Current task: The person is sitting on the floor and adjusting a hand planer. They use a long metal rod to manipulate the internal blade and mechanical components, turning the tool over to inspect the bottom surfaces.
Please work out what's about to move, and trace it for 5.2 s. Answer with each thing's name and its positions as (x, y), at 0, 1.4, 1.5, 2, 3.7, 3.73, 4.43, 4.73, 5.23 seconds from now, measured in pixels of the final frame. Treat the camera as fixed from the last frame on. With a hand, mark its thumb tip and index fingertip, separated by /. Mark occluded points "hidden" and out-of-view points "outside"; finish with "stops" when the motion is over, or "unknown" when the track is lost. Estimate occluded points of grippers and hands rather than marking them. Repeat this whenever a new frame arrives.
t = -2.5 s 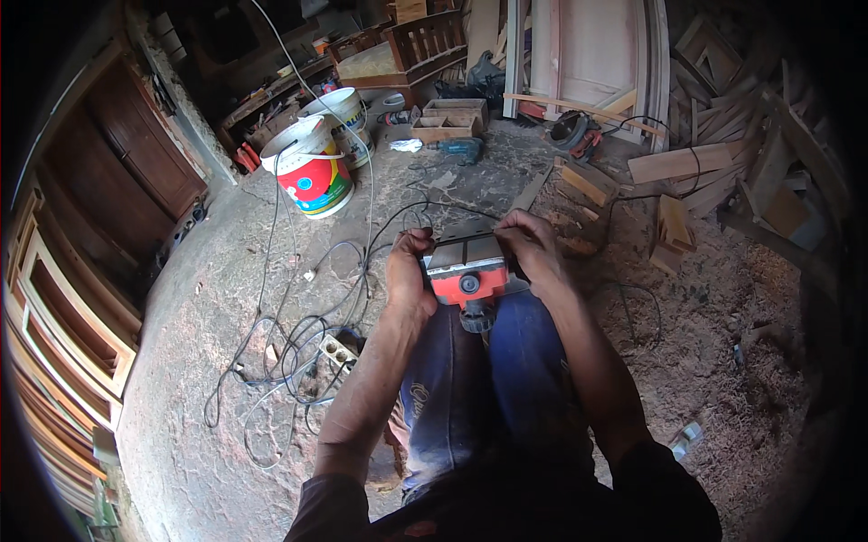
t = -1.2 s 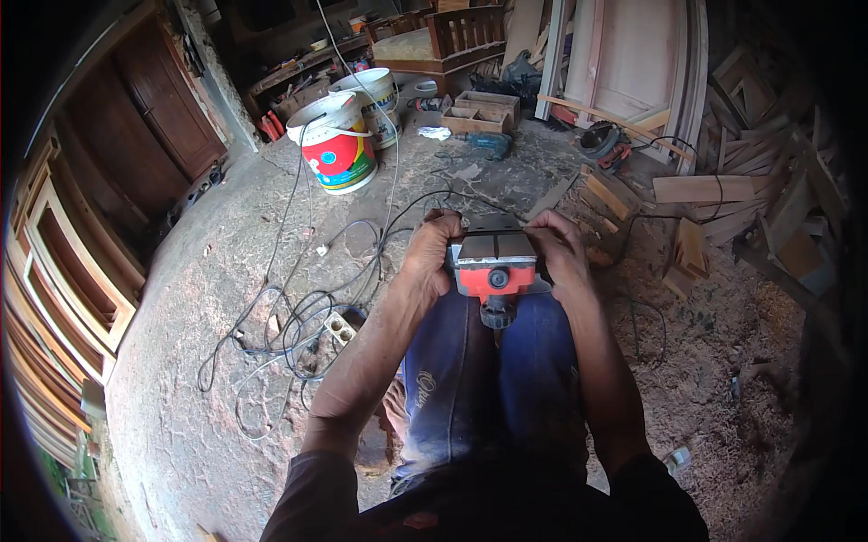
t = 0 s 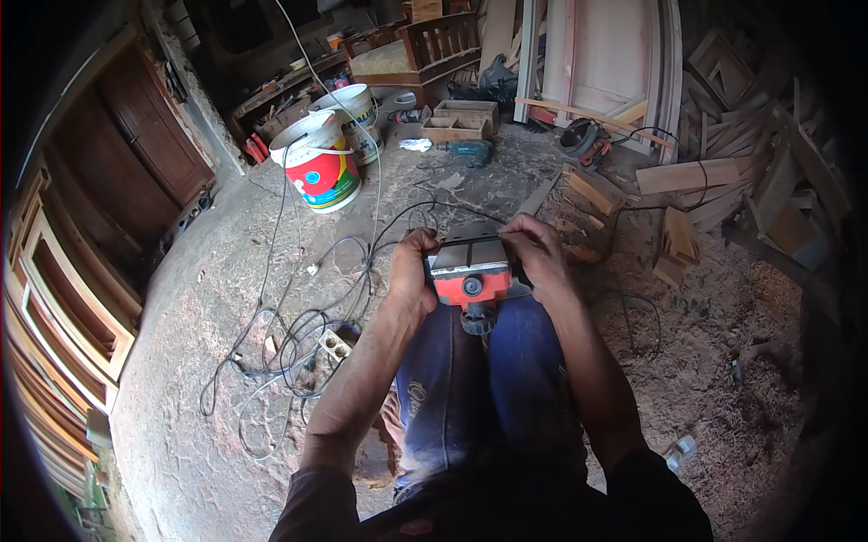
red electric hand planer: (471, 270) (446, 305) (442, 310) (466, 289) (478, 282) stops
long metal T-handle socket wrench: hidden (509, 266) (507, 273) (513, 272) (490, 151) (488, 142) (463, 163) (461, 163) (444, 170)
left hand: (432, 239)/(436, 231) (394, 292)/(388, 275) (388, 299)/(380, 283) (423, 291)/(417, 262) (431, 284)/(423, 263) stops
right hand: (503, 237)/(501, 241) (541, 257)/(537, 259) (541, 279)/(540, 280) (549, 278)/(551, 274) unknown

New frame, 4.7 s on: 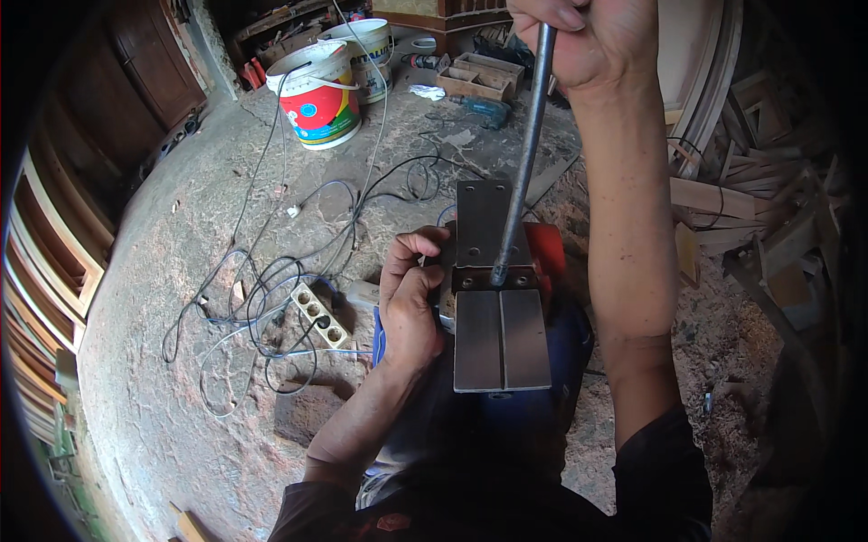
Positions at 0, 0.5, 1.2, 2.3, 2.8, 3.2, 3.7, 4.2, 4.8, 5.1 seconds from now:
long metal T-handle socket wrench: (530, 141) (500, 142) (526, 133) (478, 149) (480, 153) (472, 145) (564, 156) (568, 158) (554, 159) (539, 154)

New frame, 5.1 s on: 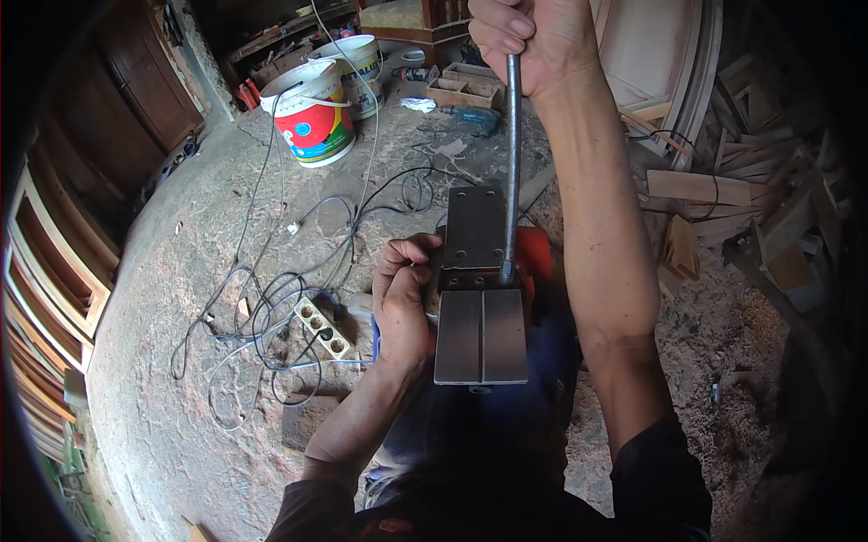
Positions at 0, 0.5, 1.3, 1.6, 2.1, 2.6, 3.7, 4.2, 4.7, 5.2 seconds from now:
red electric hand planer: (481, 285) (493, 279) (501, 266) (498, 267) (494, 266) (491, 266) (477, 265) (468, 264) (491, 274) (486, 268)
long metal T-handle socket wrench: (514, 157) (562, 209) hidden hidden hidden hidden hidden hidden (572, 280) (573, 256)
left hand: (419, 274)/(422, 255) (433, 243)/(442, 231) (428, 219)/(443, 231) (426, 220)/(435, 233) (427, 218)/(434, 235) (425, 223)/(430, 235) (417, 219)/(430, 232) (413, 220)/(426, 231) (422, 221)/(434, 237) (421, 221)/(433, 237)
right hand: outside (564, 147)/(566, 168) (537, 194)/(537, 213) (537, 195)/(537, 213) (536, 194)/(535, 211) (535, 195)/(534, 214) (530, 197)/(527, 213) (526, 199)/(520, 209) (551, 236)/(510, 239) (548, 225)/(544, 239)

